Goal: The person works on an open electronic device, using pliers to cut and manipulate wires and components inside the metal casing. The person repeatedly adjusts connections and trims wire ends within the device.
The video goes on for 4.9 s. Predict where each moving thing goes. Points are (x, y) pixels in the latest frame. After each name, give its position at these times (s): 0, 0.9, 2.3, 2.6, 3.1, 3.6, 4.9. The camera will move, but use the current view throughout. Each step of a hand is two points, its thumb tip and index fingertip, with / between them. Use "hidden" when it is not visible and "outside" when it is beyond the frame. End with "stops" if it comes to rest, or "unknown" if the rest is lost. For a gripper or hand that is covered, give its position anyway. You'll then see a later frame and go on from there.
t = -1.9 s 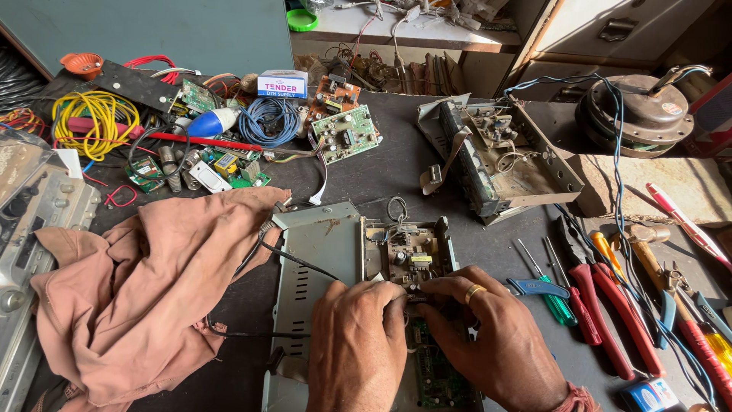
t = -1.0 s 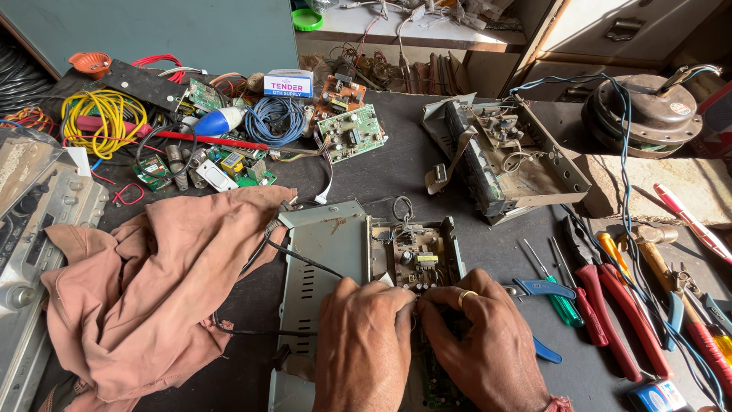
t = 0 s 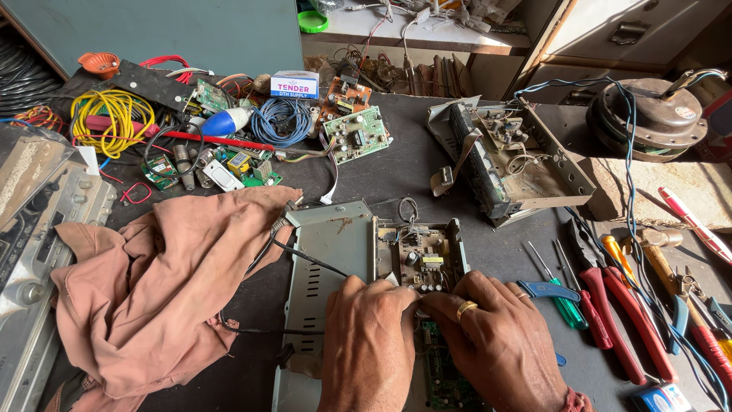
right hand: (437, 323)/(423, 294) (435, 319)/(430, 292) (436, 314)/(427, 286) (438, 304)/(434, 289) (436, 318)/(424, 290) (439, 303)/(440, 289) (434, 321)/(431, 294)

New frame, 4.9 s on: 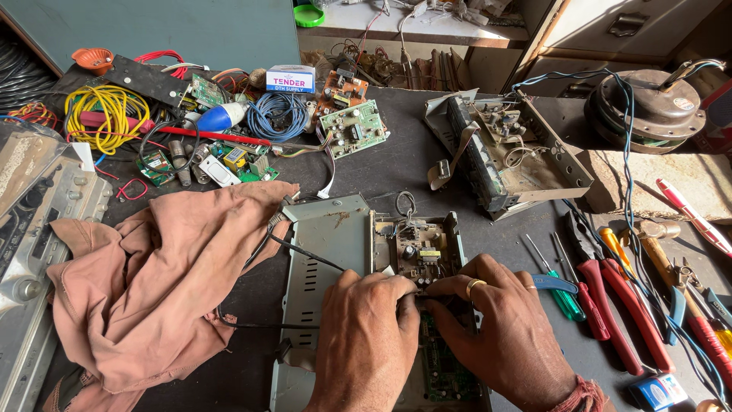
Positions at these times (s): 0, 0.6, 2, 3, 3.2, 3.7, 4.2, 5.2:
blue-handled cutting pliers: (544, 284) (544, 284) (544, 284) (544, 284) (544, 284) (544, 284) (525, 303) (448, 287)
left hand: (409, 300)/(406, 286) (412, 304)/(407, 283) (410, 300)/(403, 285) (406, 295)/(400, 285) (410, 299)/(401, 270) (411, 289)/(401, 286) (412, 288)/(404, 291) (417, 285)/(406, 277)
right hand: (432, 313)/(428, 287) (432, 318)/(422, 287) (436, 312)/(432, 288) (427, 309)/(426, 284) (429, 298)/(428, 274) (516, 340)/(527, 274) (524, 323)/(529, 288) (492, 321)/(481, 285)

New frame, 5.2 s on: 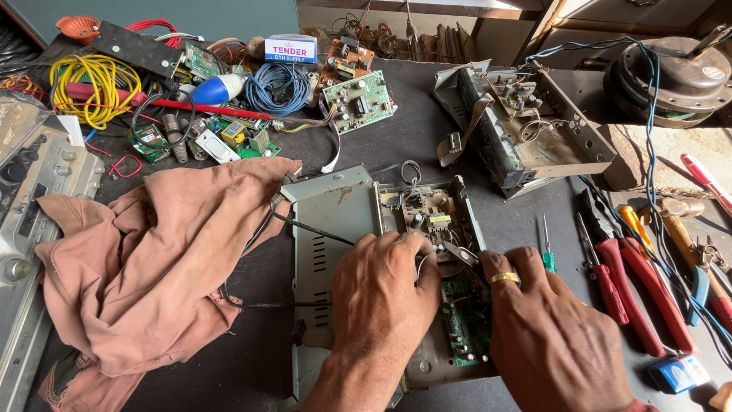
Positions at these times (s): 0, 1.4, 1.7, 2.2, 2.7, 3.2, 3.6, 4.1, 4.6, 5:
blue-handled cutting pliers: (469, 259) (470, 262) (469, 263) (468, 260) (469, 261) (467, 260) (468, 257) (472, 253) (496, 245) (500, 249)
right hand: (507, 300)/(496, 263) (481, 309)/(484, 231) (483, 308)/(482, 230) (481, 300)/(477, 232) (475, 303)/(468, 232) (471, 297)/(469, 238) (470, 297)/(468, 230) (474, 287)/(472, 228) (476, 287)/(470, 222) (473, 282)/(465, 225)

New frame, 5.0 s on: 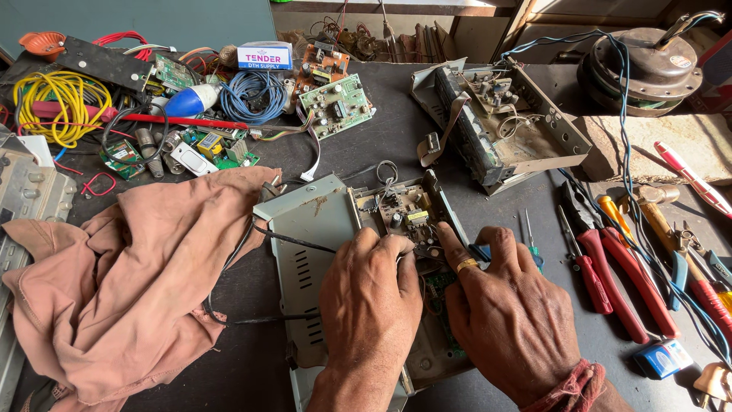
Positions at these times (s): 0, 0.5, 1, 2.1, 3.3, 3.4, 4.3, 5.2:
open metal device chassis with circuit boards: (416, 272) (417, 273) (419, 274) (434, 291) (424, 286) stops
blue-handled cutting pliers: (471, 253) (473, 240) (471, 258) (508, 275) (475, 285) (475, 286) (464, 292) (452, 287)
bunch of thin device wires: (411, 255) (412, 255) (412, 257) (425, 292) (421, 264) (420, 265) (418, 274) (419, 273)
left hand: (412, 259)/(399, 251) (411, 261)/(398, 251) (414, 261)/(402, 251) (429, 303)/(413, 292) (418, 270)/(411, 266) (417, 268)/(409, 265) (416, 283)/(407, 276) (418, 287)/(407, 276)
right hand: (454, 284)/(444, 226) (474, 266)/(469, 214) (454, 284)/(469, 237) (492, 300)/(505, 271) (450, 307)/(458, 258) (448, 306)/(456, 259) (449, 312)/(462, 275) (441, 299)/(461, 289)

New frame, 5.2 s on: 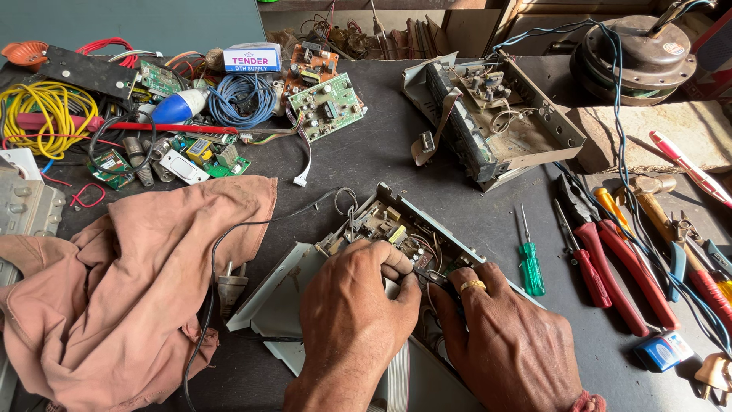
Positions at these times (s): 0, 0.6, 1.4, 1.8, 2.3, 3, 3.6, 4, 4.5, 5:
blue-handled cutting pliers: (446, 284) (443, 280) (447, 280) (457, 272) (464, 275) (459, 278) (457, 278) (456, 279) (456, 280) (454, 268)
right hand: (435, 297)/(455, 286) (434, 298)/(450, 282) (437, 293)/(454, 264) (449, 291)/(463, 258) (445, 294)/(459, 255) (440, 298)/(446, 260) (439, 301)/(441, 262) (439, 301)/(444, 260) (439, 301)/(442, 262) (456, 281)/(462, 256)

